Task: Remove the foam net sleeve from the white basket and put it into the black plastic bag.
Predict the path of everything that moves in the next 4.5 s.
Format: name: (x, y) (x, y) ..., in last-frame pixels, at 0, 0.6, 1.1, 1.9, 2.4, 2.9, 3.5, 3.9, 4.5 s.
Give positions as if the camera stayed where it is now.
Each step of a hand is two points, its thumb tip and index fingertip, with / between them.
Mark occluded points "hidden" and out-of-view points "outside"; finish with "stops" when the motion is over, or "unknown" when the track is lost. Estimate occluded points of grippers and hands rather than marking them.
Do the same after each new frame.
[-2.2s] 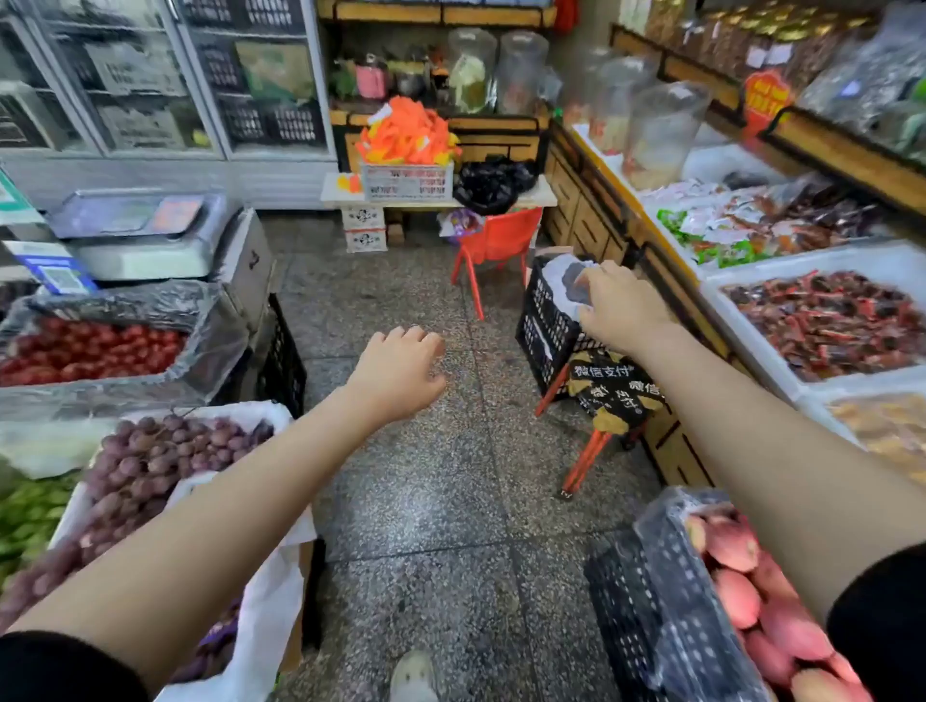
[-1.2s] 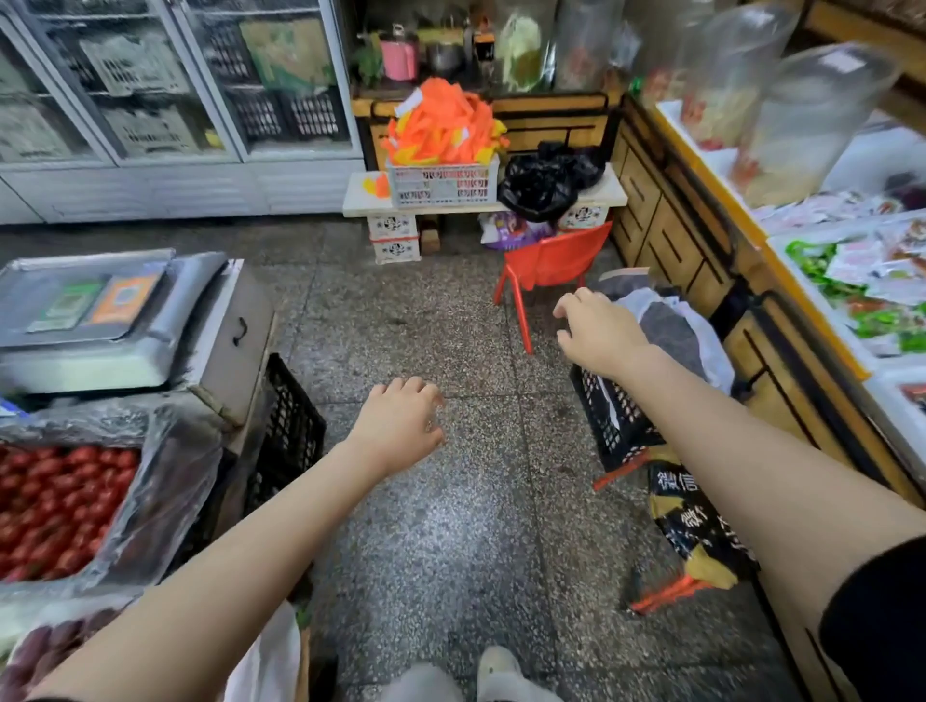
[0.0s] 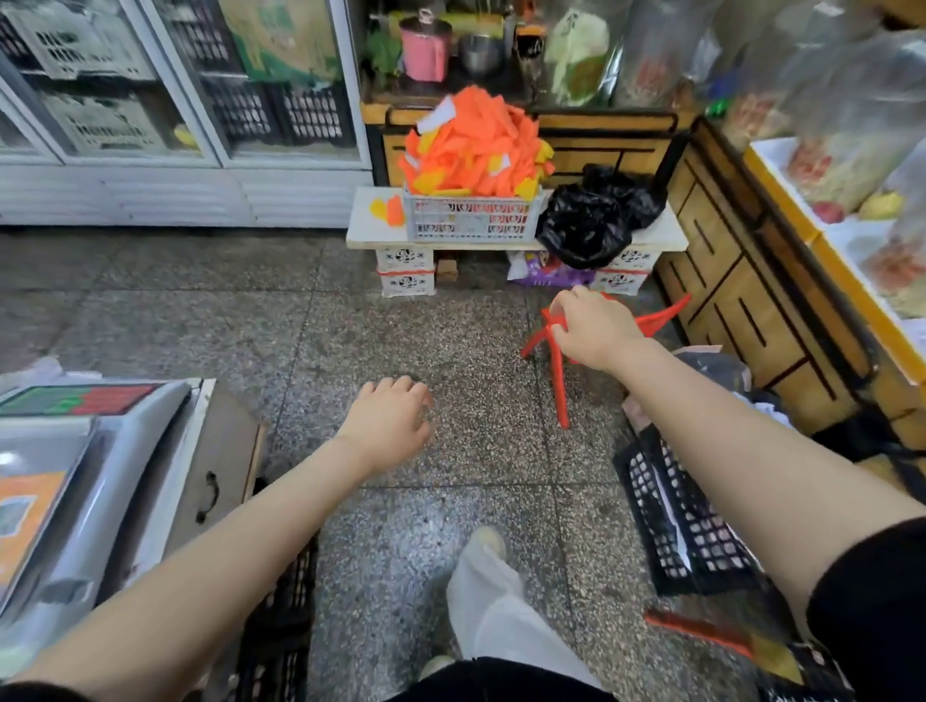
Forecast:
white and orange foam net sleeve bunch: (435, 116) (435, 116) (435, 116) (435, 116) (435, 116) (435, 116) (435, 116) (445, 88) (460, 120)
left hand: (431, 414)/(429, 393) (455, 293)/(454, 285) (430, 218)/(428, 217) (448, 162)/(450, 162) (457, 143)/(457, 143) (435, 113)/(436, 108) (444, 127)/(440, 113) (445, 90)/(444, 96) (452, 134)/(454, 117)
right hand: (556, 320)/(555, 306) (559, 219)/(553, 209) (520, 155)/(518, 152) (518, 123)/(516, 123) (523, 106)/(522, 108) (498, 98)/(501, 89) (485, 117)/(497, 101) (488, 104)/(496, 103) (504, 97)/(512, 105)

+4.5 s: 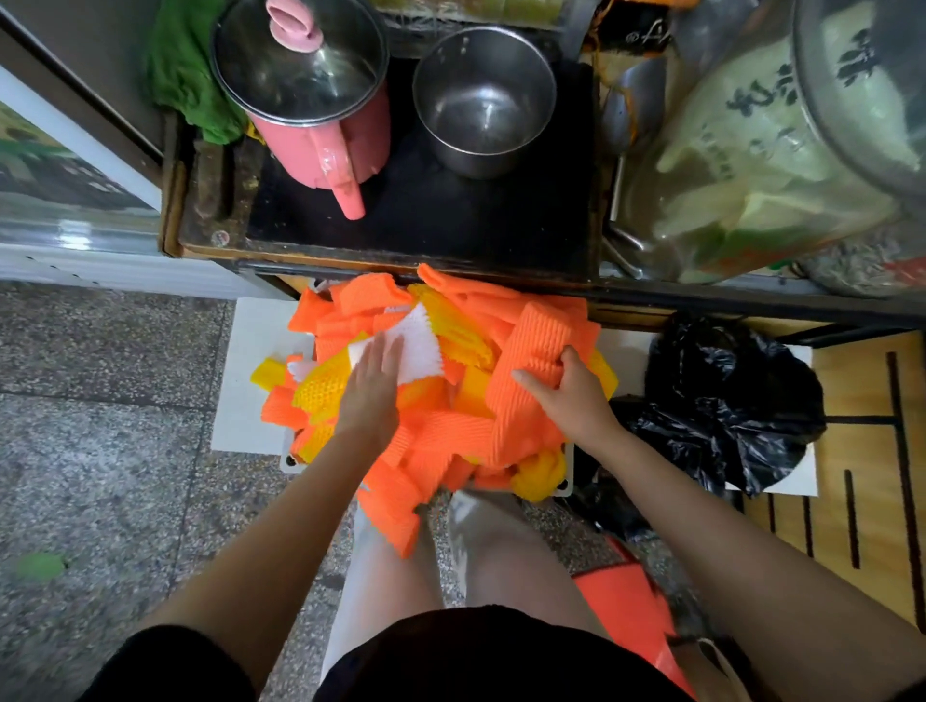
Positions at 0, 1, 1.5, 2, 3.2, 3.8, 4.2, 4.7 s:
black plastic bag: (651, 453) (651, 453) (651, 453) (651, 453) (651, 453) (643, 458) (625, 492) (606, 608)
white and orange foam net sleeve bunch: (405, 347) (502, 549) (551, 517) (539, 411) (587, 479) (545, 468) (573, 508) (519, 614)
left hand: (380, 397)/(390, 333) (491, 548)/(506, 529) (594, 579)/(566, 530) (554, 432)/(523, 408) (614, 512)/(567, 479) (564, 498)/(533, 470) (582, 533)/(565, 503) (533, 642)/(509, 618)
right hand: (516, 368)/(537, 353) (539, 551)/(537, 516) (578, 516)/(577, 495) (572, 368)/(579, 342) (640, 503)/(640, 473) (600, 453)/(619, 430) (652, 490)/(646, 479) (564, 649)/(553, 592)

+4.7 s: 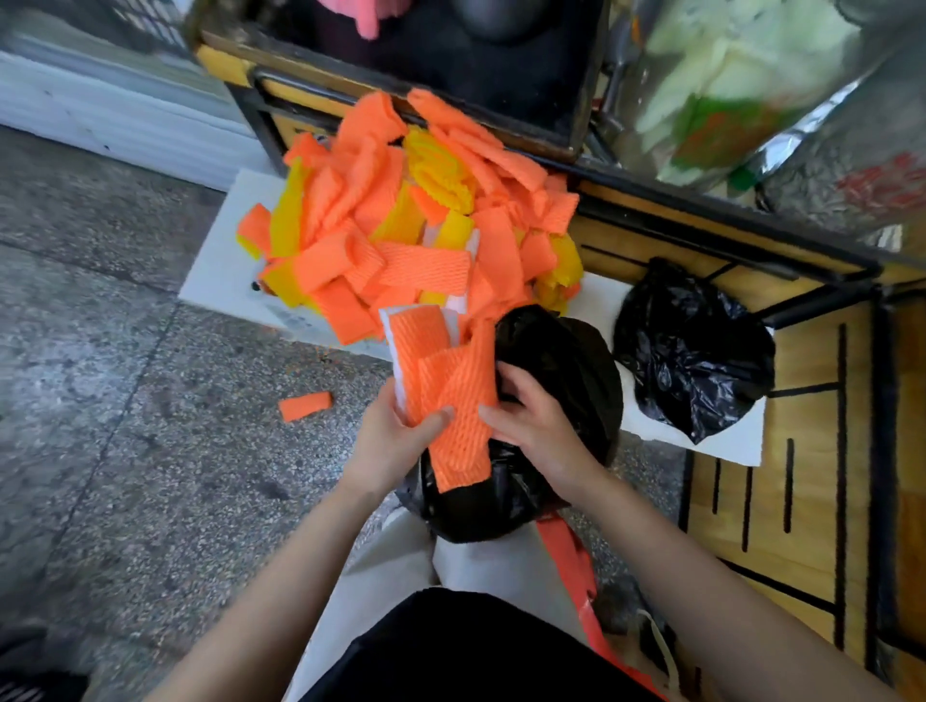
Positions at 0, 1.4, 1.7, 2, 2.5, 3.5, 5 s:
black plastic bag: (528, 420) (296, 466) (334, 448) (321, 454) (321, 454) (293, 450) (335, 445)
white and orange foam net sleeve bunch: (441, 384) (260, 454) (274, 436) (299, 444) (342, 437) (334, 403) (349, 421)
left hand: (450, 412)/(431, 387) (292, 459)/(266, 463) (308, 453)/(280, 445) (338, 459)/(299, 449) (358, 464)/(335, 447) (247, 452)/(238, 448) (369, 470)/(351, 478)
right hand: (478, 407)/(479, 366) (296, 444)/(288, 433) (290, 439)/(289, 438) (304, 460)/(302, 456) (331, 431)/(331, 419) (336, 399)/(349, 376) (354, 420)/(353, 396)

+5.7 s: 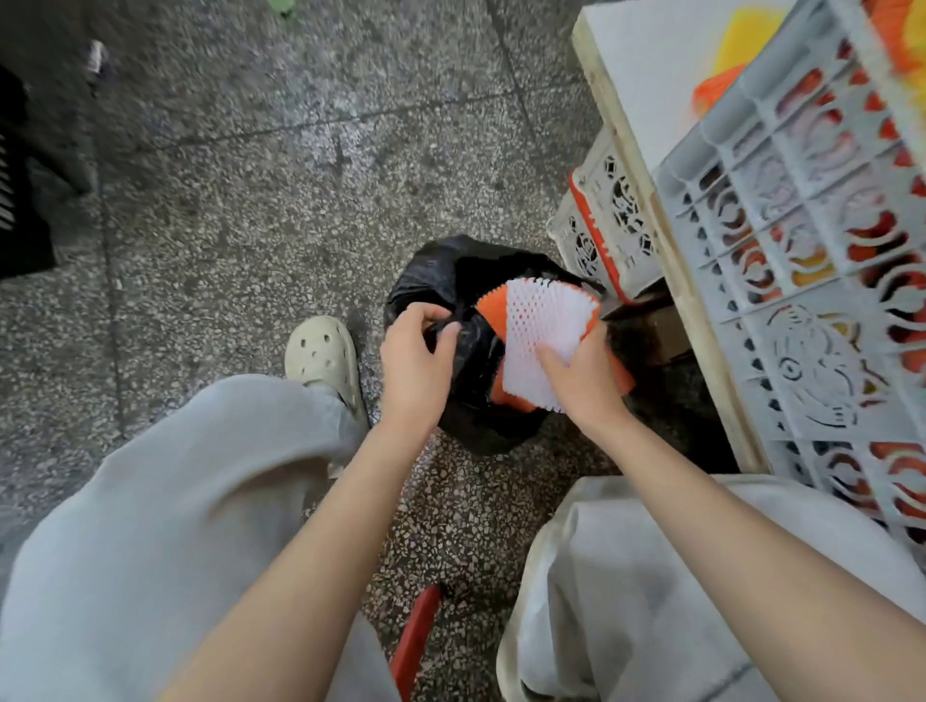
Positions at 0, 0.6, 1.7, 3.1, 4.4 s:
black plastic bag: (470, 340) (425, 422) (395, 364) (470, 370) (451, 374)
white and orange foam net sleeve bunch: (543, 340) (499, 347) (485, 366) (478, 423) (478, 423)
orange foam net sleeve: (484, 268) (484, 268) (484, 268) (484, 268) (511, 243)
left hand: (452, 318)/(448, 311) (448, 333)/(440, 340) (345, 236)/(388, 242) (405, 332)/(391, 325) (480, 306)/(467, 303)
right hand: (544, 342)/(577, 317) (502, 346)/(530, 324) (504, 375)/(503, 384) (541, 374)/(542, 365) (517, 285)/(520, 289)

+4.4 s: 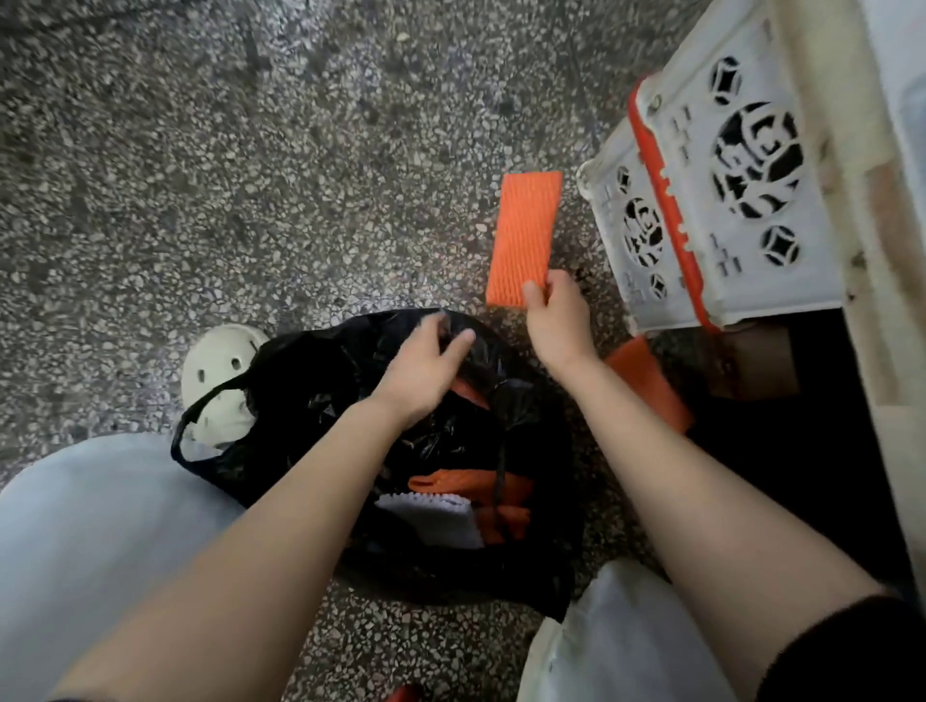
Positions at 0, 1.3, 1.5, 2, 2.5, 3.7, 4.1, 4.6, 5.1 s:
black plastic bag: (420, 456) (441, 459) stops
orange foam net sleeve: (651, 384) (581, 382) (592, 333) (651, 60) outside outside hidden hidden hidden
orange foam net sleeve: (524, 239) (561, 304) (540, 262) outside hidden hidden hidden hidden hidden
left hand: (471, 326)/(452, 312) (521, 314)/(524, 310) (507, 275)/(500, 276) (530, 33)/(533, 121) outside outside outside outside (550, 578)/(416, 493)
right hand: (531, 285)/(535, 287) (583, 386)/(594, 382) (603, 327)/(610, 322) (633, 89)/(634, 74) outside outside outside outside (553, 534)/(592, 405)

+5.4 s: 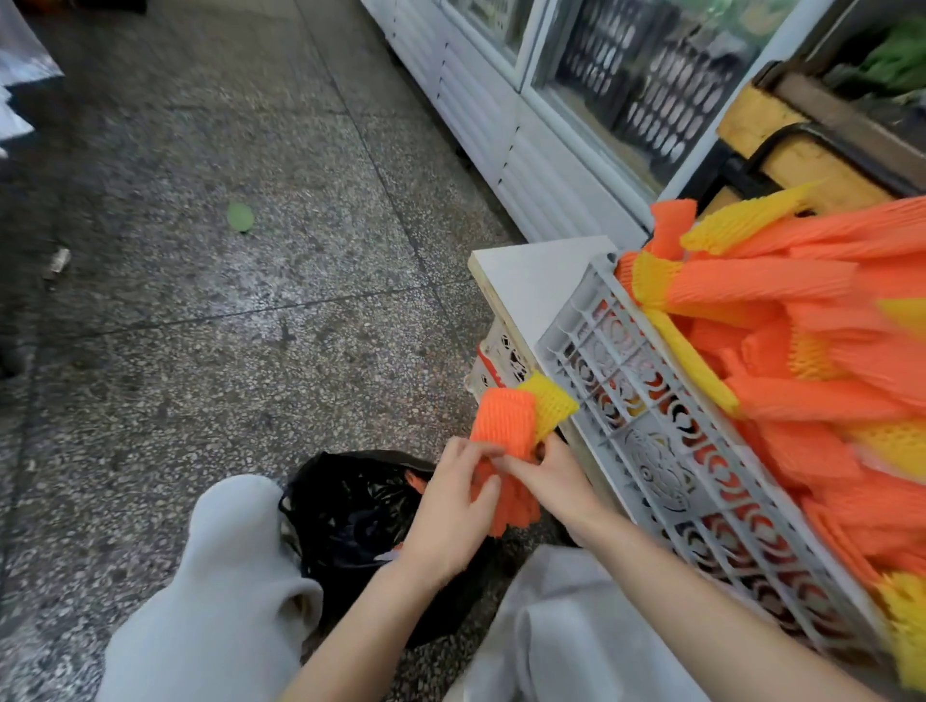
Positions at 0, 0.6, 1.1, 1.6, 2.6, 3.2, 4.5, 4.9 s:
black plastic bag: (369, 536) (384, 535) (433, 513) (426, 530) (414, 477) (501, 529) stops
orange foam net sleeve: (503, 441) (436, 478) (428, 484) (416, 486) (416, 486) hidden hidden hidden
orange foam net sleeve: (495, 441) (431, 479) (424, 487) (413, 491) (413, 491) hidden hidden hidden
yellow and orange foam net sleeve pair: (540, 410) (441, 462) (425, 470) (378, 488) stops
left hand: (493, 480)/(505, 454) (324, 498)/(275, 501) (398, 456)/(397, 462) (368, 455)/(370, 456) (371, 477)/(361, 476) (498, 457)/(488, 427) outside outside
right hand: (488, 455)/(503, 436) (434, 515)/(449, 486) (439, 506)/(448, 475) (478, 509)/(480, 463) (507, 455)/(513, 453) (598, 458)/(591, 424) outside outside

